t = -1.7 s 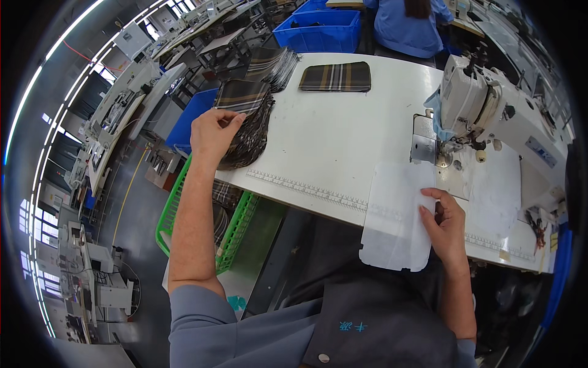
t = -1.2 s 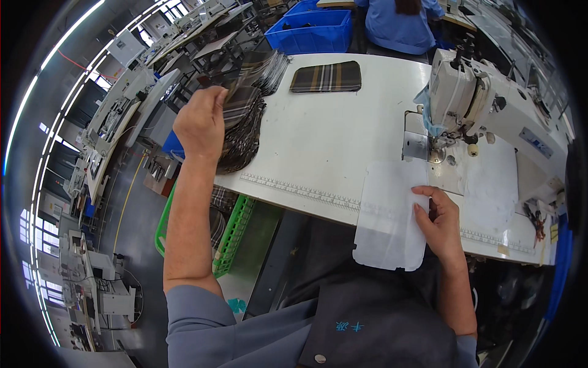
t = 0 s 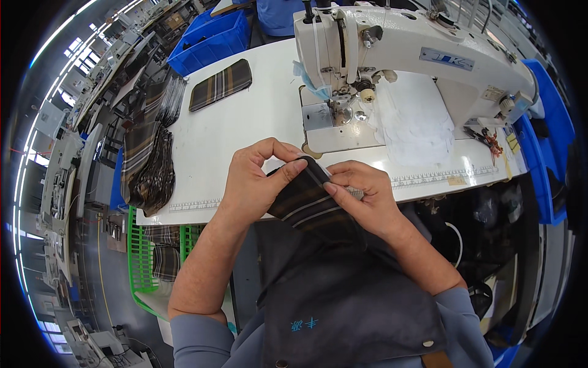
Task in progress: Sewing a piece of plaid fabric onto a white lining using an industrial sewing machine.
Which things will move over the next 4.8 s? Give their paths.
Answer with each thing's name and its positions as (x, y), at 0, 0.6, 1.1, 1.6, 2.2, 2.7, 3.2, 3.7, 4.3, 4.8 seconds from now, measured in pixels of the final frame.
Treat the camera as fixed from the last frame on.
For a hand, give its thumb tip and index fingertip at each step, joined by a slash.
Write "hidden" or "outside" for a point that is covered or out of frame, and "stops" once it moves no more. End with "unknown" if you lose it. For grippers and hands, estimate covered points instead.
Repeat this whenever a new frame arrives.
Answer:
brown plaid fabric piece: (314, 204) (313, 201) (314, 200) (315, 198) (311, 200) (309, 174) (310, 166) (311, 161) (310, 151) (310, 150)
white lining piece: (312, 198) (313, 197) hidden hidden (317, 200) (318, 176) (318, 168) hidden hidden hidden
left hand: (302, 163)/(294, 164) (302, 168)/(294, 161) (301, 169)/(299, 159) (301, 167)/(299, 160) (306, 146)/(301, 145) (324, 123)/(318, 119) (329, 113)/(325, 97) (326, 149)/(323, 133) (329, 193)/(332, 187) (331, 196)/(336, 191)
right hand: (328, 189)/(325, 183) (332, 189)/(336, 188) (331, 186)/(336, 187) (330, 185)/(334, 186) (328, 174)/(330, 168) (346, 148)/(339, 144) (348, 142)/(340, 137) (348, 149)/(342, 141) (354, 214)/(350, 194) (351, 213)/(346, 199)

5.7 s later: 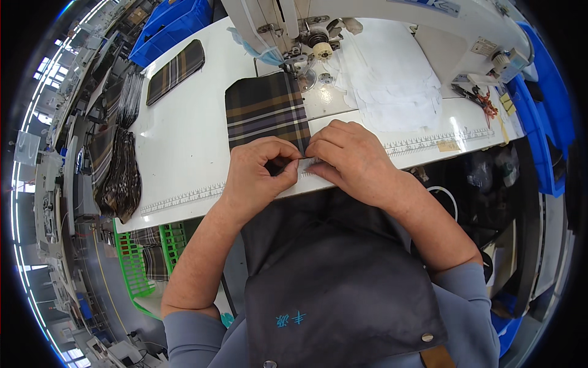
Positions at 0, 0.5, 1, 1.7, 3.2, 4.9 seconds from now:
brown plaid fabric piece: (267, 122) (267, 120) (267, 120) (268, 122) (266, 117) (252, 116)
left hand: (295, 165)/(295, 157) (295, 168)/(286, 158) (298, 166)/(286, 157) (293, 169)/(297, 164) (299, 148)/(306, 119) (304, 132)/(291, 88)
right hand: (317, 170)/(313, 155) (317, 158)/(317, 151) (318, 159)/(316, 153) (320, 163)/(313, 150) (325, 155)/(323, 148) (316, 115)/(309, 100)

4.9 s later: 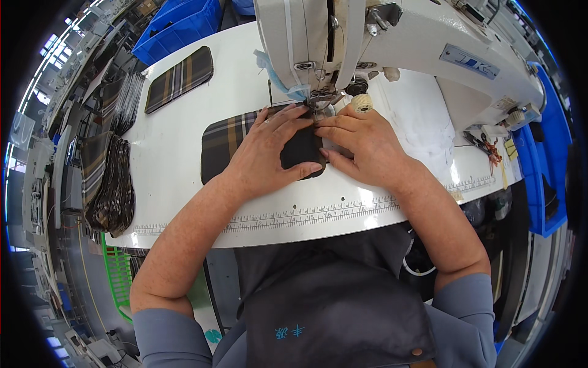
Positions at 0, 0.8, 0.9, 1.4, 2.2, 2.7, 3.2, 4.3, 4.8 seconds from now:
brown plaid fabric piece: (261, 145) (248, 112) (246, 110) (241, 120) (274, 167) (268, 138) (266, 106) (255, 147) (253, 118)
left hand: (314, 168)/(305, 120) (299, 138)/(307, 123) (299, 132)/(307, 119) (296, 132)/(307, 114) (314, 219)/(310, 159) (309, 193)/(314, 168) (304, 148)/(309, 138) (309, 173)/(314, 141) (295, 146)/(307, 137)
right hand: (328, 152)/(323, 136) (329, 149)/(322, 128) (330, 148)/(322, 126) (327, 146)/(321, 125) (327, 154)/(322, 123) (329, 155)/(322, 123) (329, 152)/(323, 125) (330, 147)/(326, 130) (326, 149)/(322, 130)

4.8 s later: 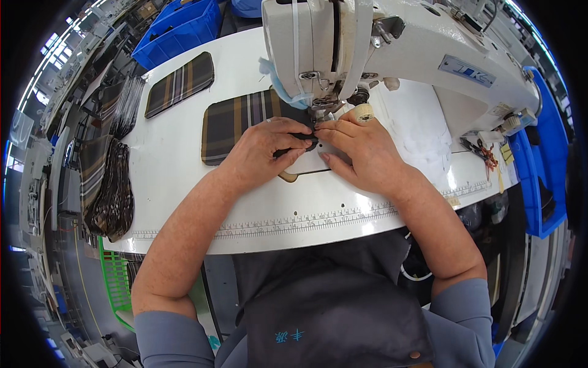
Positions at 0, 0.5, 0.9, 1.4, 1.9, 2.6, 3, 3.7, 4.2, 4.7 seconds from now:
brown plaid fabric piece: (257, 125) (273, 166) (272, 168) (253, 222) (244, 203) (170, 69) (182, 83) stops
left hand: (296, 153)/(308, 144) (306, 138)/(307, 126) (306, 146)/(285, 104) (282, 212)/(264, 139) (284, 237)/(263, 177) (153, 79)/(162, 64) (195, 103)/(185, 83) (382, 163)/(388, 146) (404, 119)/(402, 112) (430, 131)/(431, 112)
right hand: (327, 156)/(322, 137) (327, 155)/(323, 133) (327, 154)/(323, 133) (312, 195)/(289, 171) (306, 212)/(292, 171) (311, 209)/(306, 175) (311, 211)/(306, 176) (337, 233)/(335, 221) (361, 237)/(363, 220) (382, 225)/(385, 210)

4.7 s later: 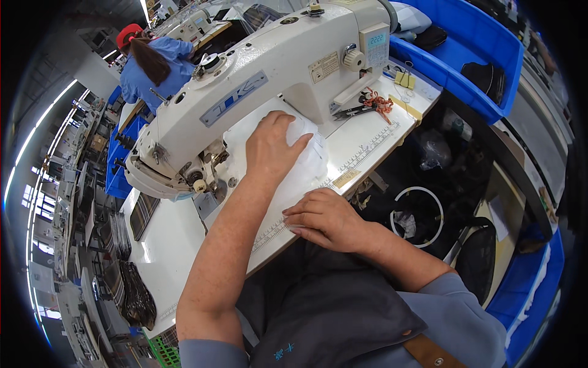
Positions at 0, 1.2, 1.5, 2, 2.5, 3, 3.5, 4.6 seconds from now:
white lining piece: (280, 155) (267, 176) (255, 196) (171, 263) (231, 264) (246, 255) (251, 260) (231, 269)
brown plaid fabric piece: hidden hidden hidden hidden (115, 297) (118, 289) (121, 289) (228, 267)
white lining piece: hidden (284, 169) (287, 181) (281, 150) stops
left hand: (302, 134)/(291, 120) (272, 212)/(275, 215) (226, 213)/(227, 208) (126, 277)/(128, 274) (279, 294)/(275, 287) (121, 301)/(122, 300) (131, 307)/(131, 303) (289, 291)/(277, 281)
right hand: (297, 234)/(289, 222) (287, 183)/(284, 186) (289, 187)/(287, 167) (306, 130)/(303, 101) (246, 235)/(237, 211) (252, 227)/(238, 218) (247, 229)/(241, 223) (232, 235)/(242, 234)

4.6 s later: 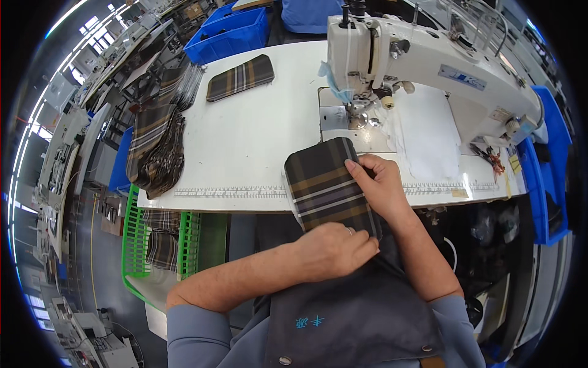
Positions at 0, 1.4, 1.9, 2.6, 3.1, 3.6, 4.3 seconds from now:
white lining piece: (326, 195) (333, 200) hidden hidden hidden (328, 199) (327, 172)
brown plaid fabric piece: (331, 191) (335, 204) (333, 202) (331, 199) (328, 198) (324, 197) (319, 164)
left hand: (366, 251)/(367, 236) (329, 170)/(324, 168) (325, 170)/(320, 169) (323, 167)/(323, 159) (319, 167)/(318, 164) (322, 145)/(320, 145) (338, 117)/(329, 113)
right hand: (347, 165)/(348, 170) (347, 190)/(349, 186) (349, 188)/(353, 188) (346, 188)/(352, 189) (343, 183)/(348, 184) (345, 174)/(340, 165) (356, 146)/(353, 142)

